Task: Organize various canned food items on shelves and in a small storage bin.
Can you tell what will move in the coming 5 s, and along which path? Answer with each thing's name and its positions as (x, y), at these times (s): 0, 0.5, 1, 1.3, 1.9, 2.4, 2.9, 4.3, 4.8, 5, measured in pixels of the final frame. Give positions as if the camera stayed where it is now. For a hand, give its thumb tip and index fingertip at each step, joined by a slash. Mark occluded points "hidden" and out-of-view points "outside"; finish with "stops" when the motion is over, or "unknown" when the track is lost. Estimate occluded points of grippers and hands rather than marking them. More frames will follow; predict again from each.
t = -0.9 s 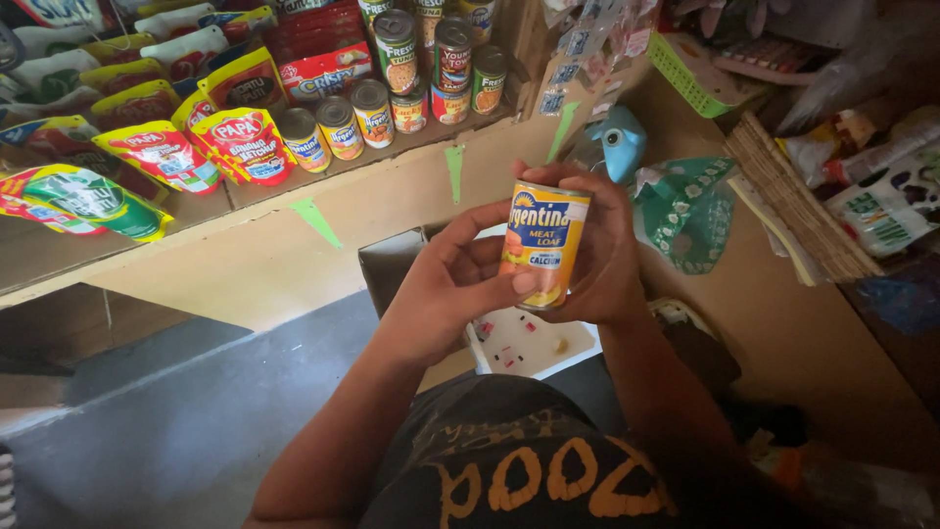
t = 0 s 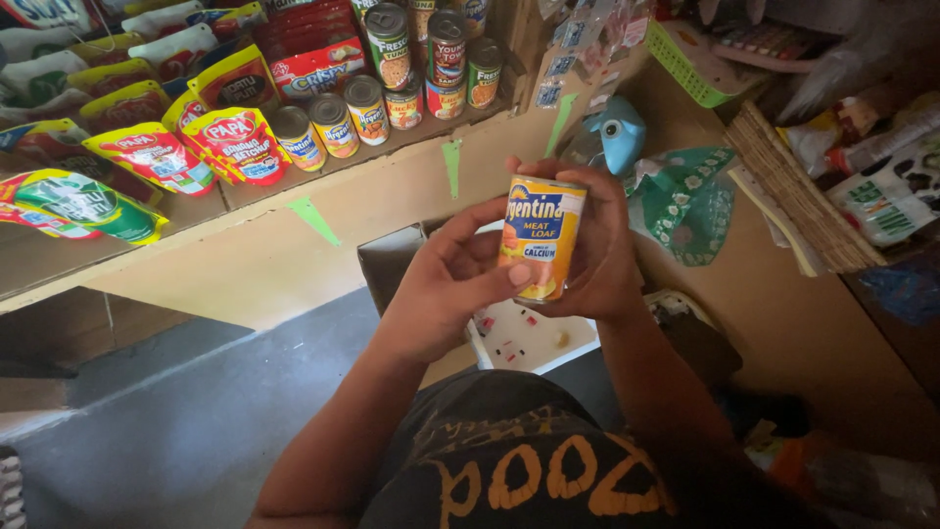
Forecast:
yellow Argentina meat loaf can: (540, 238) (535, 230) (548, 245) (526, 228) (533, 235) (537, 240) (543, 240) outside outside outside
left hand: (523, 270)/(525, 205) (552, 282)/(504, 202) (524, 261)/(538, 221) (530, 266)/(508, 200) (518, 274)/(506, 195) (543, 289)/(505, 212) (556, 290)/(512, 222) (388, 32)/outside unknown
right hand: (518, 308)/(567, 181) (519, 276)/(562, 184) (524, 283)/(565, 176) (503, 292)/(569, 165) (514, 296)/(571, 182) (507, 285)/(566, 183) (503, 277)/(558, 171) (426, 9)/outside unknown

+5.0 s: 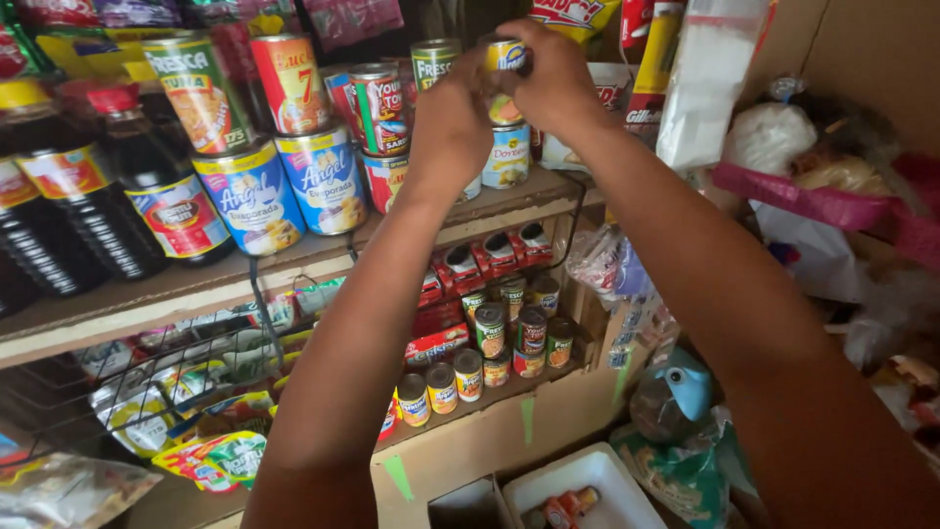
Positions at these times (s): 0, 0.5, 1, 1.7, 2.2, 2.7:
left hand: (476, 94)/(487, 48) (475, 115)/(493, 82) (493, 151)/(493, 127) (606, 513)/(602, 491) outside outside
right hand: (495, 83)/(500, 31) (494, 89)/(517, 35) (503, 103)/(520, 78) (663, 507)/(666, 487) outside outside

